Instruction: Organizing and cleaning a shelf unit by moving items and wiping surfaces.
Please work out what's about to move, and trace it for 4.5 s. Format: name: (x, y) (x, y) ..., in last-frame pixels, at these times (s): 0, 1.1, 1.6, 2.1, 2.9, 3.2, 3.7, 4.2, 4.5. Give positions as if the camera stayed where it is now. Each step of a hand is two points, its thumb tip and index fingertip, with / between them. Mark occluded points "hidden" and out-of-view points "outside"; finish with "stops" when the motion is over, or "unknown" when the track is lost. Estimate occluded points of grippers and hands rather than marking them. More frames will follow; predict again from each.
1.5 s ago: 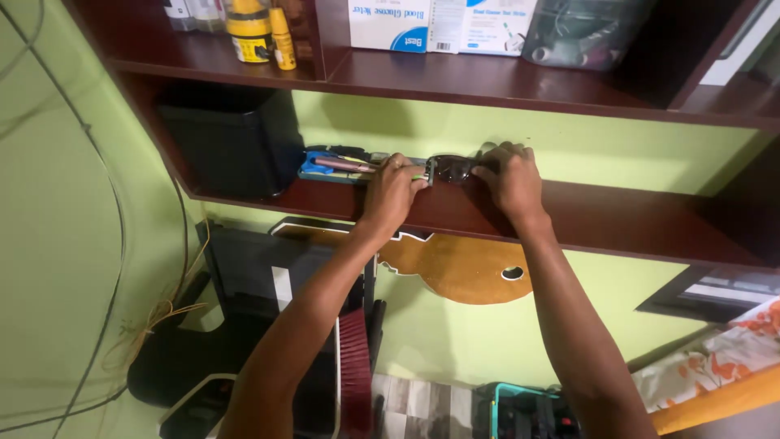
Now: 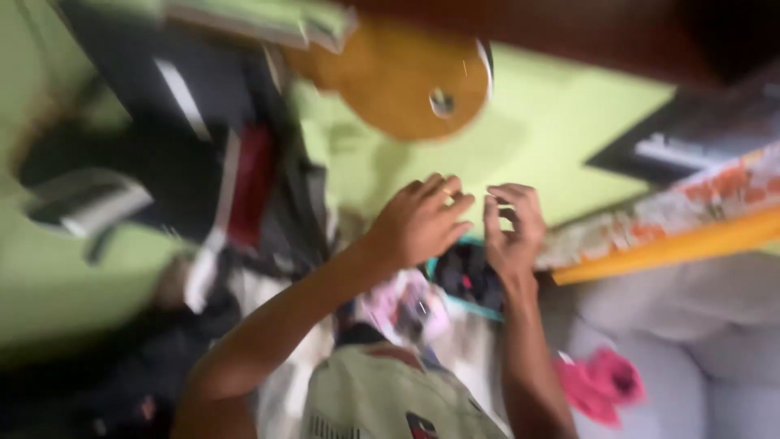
round gold-rimmed sunglasses: (417, 317) (423, 281) (435, 288) (426, 253) outside outside outside stops
left hand: (463, 226)/(463, 200) (399, 301)/(406, 280) (399, 301)/(405, 281) (403, 239)/(409, 235) outside outside outside outside outside
right hand: (491, 199)/(493, 191) (416, 290)/(417, 288) (425, 294)/(434, 291) (450, 266)/(446, 257) outside outside outside outside outside

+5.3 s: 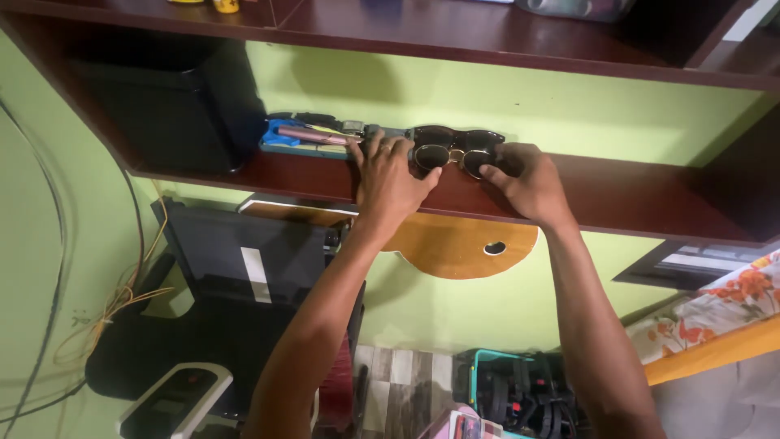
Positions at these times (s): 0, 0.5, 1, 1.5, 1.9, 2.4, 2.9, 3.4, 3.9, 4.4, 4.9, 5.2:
watercolor paint case: (468, 428) (468, 428) (468, 428) (468, 428) (468, 428) (468, 428) (498, 427) (493, 431) outside outside outside outside
red oil pastel box: (498, 402) (498, 402) (498, 402) (498, 402) (498, 402) (498, 402) (523, 400) (524, 399) (538, 407) (549, 411) (516, 409) (515, 438)
paper printed with remote control picture: outside outside outside outside outside outside (524, 425) (531, 424) (544, 434) (459, 422) (438, 427) outside
small red card: hidden hidden hidden hidden hidden (532, 413) (532, 413) (532, 413) (532, 413) (532, 413) (534, 427) (558, 433)
left hand: (437, 172)/(407, 143) (439, 174)/(415, 145) (517, 238)/(514, 237) (601, 404)/(596, 366) outside/(526, 431) (497, 436)/(490, 421) (510, 424)/(479, 411) (506, 432)/(492, 421) outside/(498, 435) outside outside outside
right hand: (485, 170)/(502, 148) (498, 163)/(507, 152) (583, 265)/(587, 258) (619, 409)/(619, 391) outside/(578, 437) outside/(529, 434) (521, 434)/(530, 426) (534, 435)/(540, 430) outside/(554, 438) (518, 438)/(520, 433) (518, 435)/(521, 431) outside

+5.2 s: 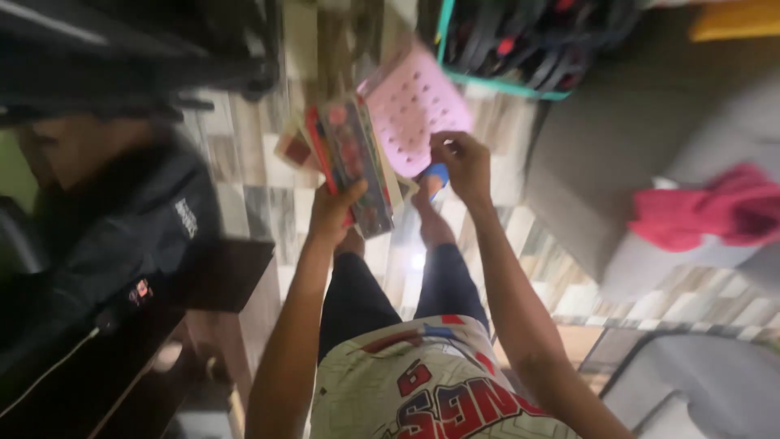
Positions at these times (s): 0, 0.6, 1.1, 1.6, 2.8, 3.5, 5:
watercolor paint case: (353, 165) (375, 206) (288, 328) hidden hidden hidden hidden
white lined paper sheet: (390, 183) (435, 206) (436, 236) (146, 391) hidden hidden hidden
paper printed with remote control picture: (296, 149) (263, 148) (53, 114) hidden hidden hidden hidden
small red card: (446, 138) (516, 396) hidden hidden hidden hidden hidden
left hand: (364, 186)/(360, 168) (391, 211)/(385, 175) (347, 239)/(349, 175) unknown
right hand: (437, 146)/(437, 138) (486, 177)/(489, 158) (513, 197)/(573, 131) unknown

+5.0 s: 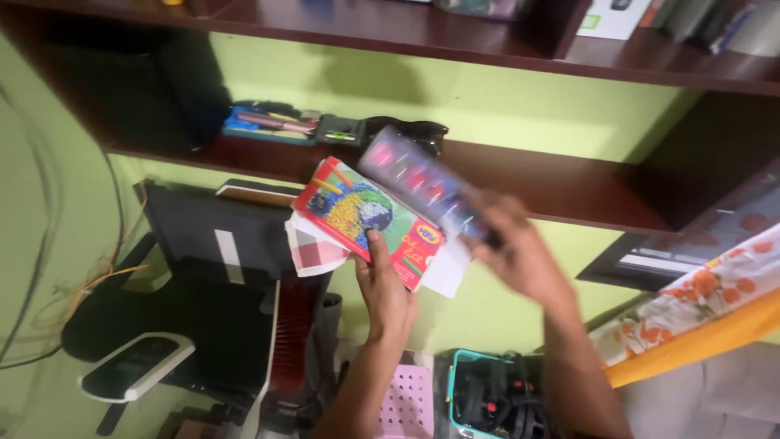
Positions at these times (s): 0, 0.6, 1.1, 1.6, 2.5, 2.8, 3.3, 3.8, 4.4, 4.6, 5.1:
watercolor paint case: (427, 187) (497, 154) (497, 150) (492, 146) (504, 154) (526, 149) (382, 30) outside outside outside outside
red oil pastel box: (369, 222) (386, 216) (391, 213) (393, 208) (389, 197) (371, 193) (256, 194) (76, 216) (137, 180) (142, 178) (154, 179)
white lined paper sheet: (441, 266) (451, 249) (454, 247) (456, 243) (458, 235) (447, 231) (366, 222) (235, 224) (267, 208) (271, 208) (281, 216)
paper printed with remote control picture: (314, 248) (327, 236) (332, 231) (329, 225) (329, 213) (308, 213) (193, 230) (15, 263) (79, 210) (82, 205) (94, 205)
left hand: (372, 236)/(372, 220) (383, 230)/(381, 213) (388, 225)/(384, 210) (388, 221)/(384, 204) (386, 209)/(388, 194) (368, 208)/(366, 192) (262, 208)/(271, 181) (101, 227)/(120, 194) (148, 191)/(177, 165) (155, 190)/(183, 164) (164, 194)/(189, 165)
right hand: (462, 243)/(467, 196) (542, 184)/(521, 153) (531, 171)/(521, 151) (527, 168)/(518, 148) (523, 177)/(544, 155) (553, 190)/(575, 152) (427, 88)/(424, 12) (298, 16)/outside outside outside outside

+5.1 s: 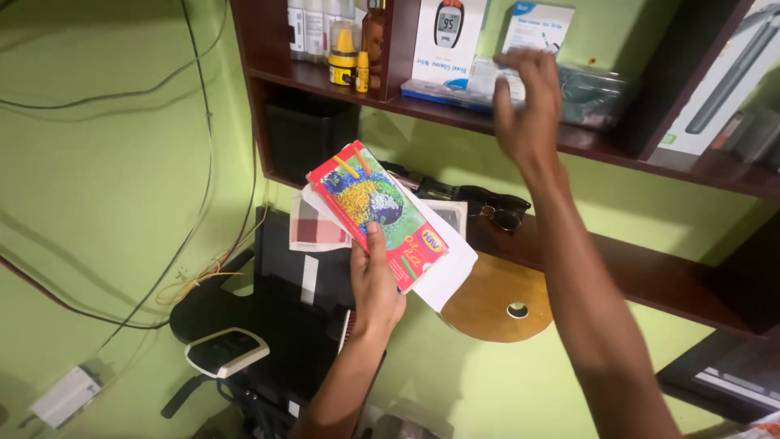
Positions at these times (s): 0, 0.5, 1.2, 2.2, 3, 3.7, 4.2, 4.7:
red oil pastel box: (377, 215) (389, 237) (471, 250) (678, 277) (706, 278) stops
white lined paper sheet: (444, 266) (341, 225) (419, 241) (577, 272) (592, 270) outside outside outside
paper printed with remote control picture: (317, 224) (336, 248) (400, 264) (501, 264) (511, 263) (606, 259) (719, 238) (693, 251)
left hand: (370, 227)/(380, 211) (367, 256)/(396, 237) (443, 269)/(456, 256) (551, 275)/(540, 262) (561, 282)/(556, 270) (629, 291)/(621, 258) (706, 275)/(722, 200) (669, 257)/(707, 233)
right hand: (498, 91)/(497, 78) (417, 313)/(427, 242) (498, 315)/(514, 256) (739, 309)/(707, 283) (631, 369)/(672, 286) outside outside outside

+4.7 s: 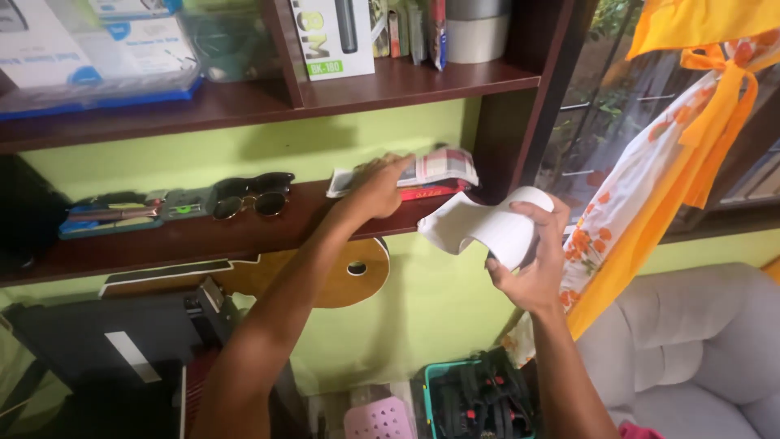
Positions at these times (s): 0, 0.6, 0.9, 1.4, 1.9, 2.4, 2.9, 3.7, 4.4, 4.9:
red oil pastel box: (429, 190) (429, 190) (429, 190) (429, 190) (429, 190) (429, 190) (448, 181) (436, 176) (418, 194) (417, 192)
white lined paper sheet: (490, 226) (478, 225) (487, 240) (434, 250) (375, 233) (429, 219) (422, 214) (422, 196) (418, 204) (408, 202)
paper printed with remote control picture: (408, 173) (417, 165) (413, 171) (413, 171) (413, 171) (413, 171) (429, 161) (423, 158) (417, 171) (407, 167)
left hand: (388, 189)/(409, 153) (417, 178)/(435, 153) (452, 274)/(450, 210) (382, 282)/(398, 242) (318, 260)/(338, 226) (393, 234)/(396, 213) (393, 187)/(423, 176) (380, 197)/(392, 190) (405, 201)/(392, 168) (396, 209)/(344, 160)
right hand: (484, 257)/(518, 205) (479, 265)/(507, 216) (502, 280)/(522, 227) (472, 298)/(467, 234) (429, 262)/(413, 238) (446, 244)/(414, 219) (447, 241)/(412, 214) (434, 205)/(423, 198) (449, 194)/(456, 184) (442, 195)/(453, 174)

